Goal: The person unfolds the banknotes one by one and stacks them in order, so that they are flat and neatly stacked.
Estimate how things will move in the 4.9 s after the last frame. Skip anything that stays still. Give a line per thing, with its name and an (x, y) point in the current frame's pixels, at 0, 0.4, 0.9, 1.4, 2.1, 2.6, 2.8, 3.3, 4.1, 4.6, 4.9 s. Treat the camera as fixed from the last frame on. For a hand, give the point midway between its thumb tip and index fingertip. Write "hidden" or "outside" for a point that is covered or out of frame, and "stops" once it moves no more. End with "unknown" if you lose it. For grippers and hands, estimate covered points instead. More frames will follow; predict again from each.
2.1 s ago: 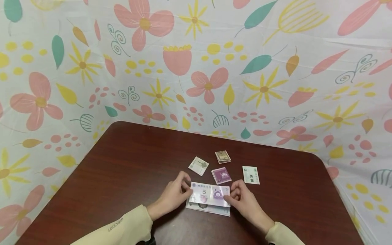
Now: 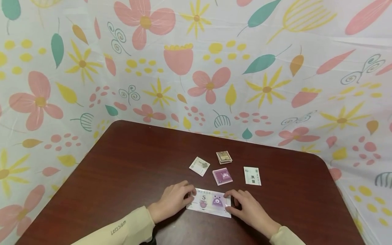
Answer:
pale green 2 banknote: (252, 176) (252, 176) (252, 176) (252, 176) (252, 175) (250, 174) (247, 175) (244, 174) (221, 194) (216, 198) (215, 197)
left hand: (200, 196) (199, 193) (199, 194) (199, 194) (199, 194) (199, 194) (199, 194) (200, 195) (211, 191) (213, 193) (213, 195)
right hand: (231, 203) (231, 203) (231, 204) (238, 195) (263, 180) (261, 179) (261, 177) (258, 173) (232, 187) (227, 190) (226, 190)

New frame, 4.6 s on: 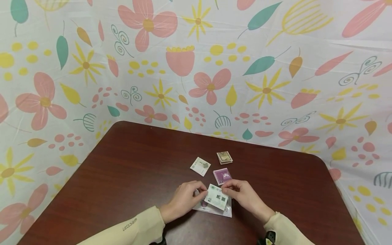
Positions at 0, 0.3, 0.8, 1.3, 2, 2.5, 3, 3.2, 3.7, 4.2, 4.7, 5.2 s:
left hand: (214, 193) (214, 194) (213, 192) (213, 189) (203, 186) (201, 192) (202, 195) (201, 196) (202, 197) (200, 199) (201, 197) (201, 188)
right hand: (227, 189) (226, 189) (227, 186) (231, 181) (236, 187) (234, 195) (233, 199) (232, 199) (232, 200) stops

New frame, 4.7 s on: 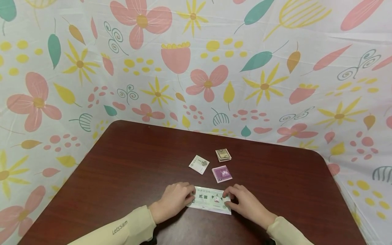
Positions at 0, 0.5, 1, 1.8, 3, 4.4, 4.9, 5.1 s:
cream 1 banknote: (199, 164) (199, 164) (199, 164) (199, 163) (205, 176) (211, 187) stops
left hand: (200, 195) (200, 186) (197, 165) (197, 164) (205, 169) (202, 175) (204, 180) (205, 182)
right hand: (230, 200) (232, 200) (232, 200) (231, 199) (230, 186) (237, 186) stops

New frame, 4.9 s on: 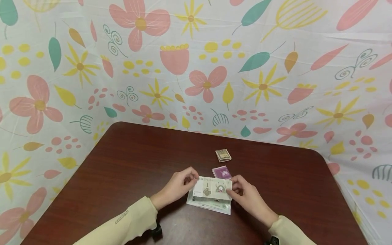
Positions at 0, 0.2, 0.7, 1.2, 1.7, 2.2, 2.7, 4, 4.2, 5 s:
cream 1 banknote: (213, 188) (213, 188) (210, 192) (208, 197) stops
left hand: (204, 180) (205, 182) (204, 186) (203, 190) (203, 189) (202, 190) (202, 191) (201, 196) stops
right hand: (234, 187) (236, 186) (232, 196) (229, 199) (229, 200) (229, 201) (230, 201) (235, 178) (232, 172) (236, 173)

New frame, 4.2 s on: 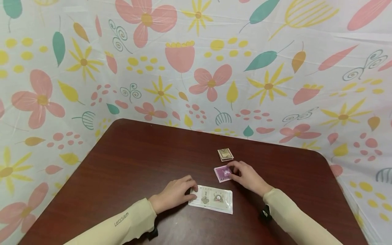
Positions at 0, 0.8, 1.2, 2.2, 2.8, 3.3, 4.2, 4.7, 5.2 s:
dark purple banknote: (224, 174) (226, 176) (227, 175) (216, 187) (213, 183) (216, 183) (210, 195) stops
left hand: (203, 195) (203, 196) (204, 197) (217, 181) (212, 176) (206, 175) (204, 191) stops
right hand: (234, 171) (239, 173) (240, 171) (230, 182) (230, 181) (237, 185) (232, 196) stops

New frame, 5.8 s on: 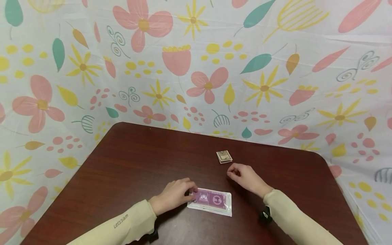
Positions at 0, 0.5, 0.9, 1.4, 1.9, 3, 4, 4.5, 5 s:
small brown banknote: (224, 157) (224, 157) (223, 157) (225, 161) (225, 168) (217, 180) (212, 180) (213, 183) (212, 183)
left hand: (202, 195) (202, 196) (202, 196) (202, 196) (203, 196) (208, 186) (211, 182) (210, 184) (208, 185)
right hand: (234, 173) (235, 153) (231, 153) (238, 159) (239, 168) (231, 185) (225, 185) (227, 180) (227, 180)

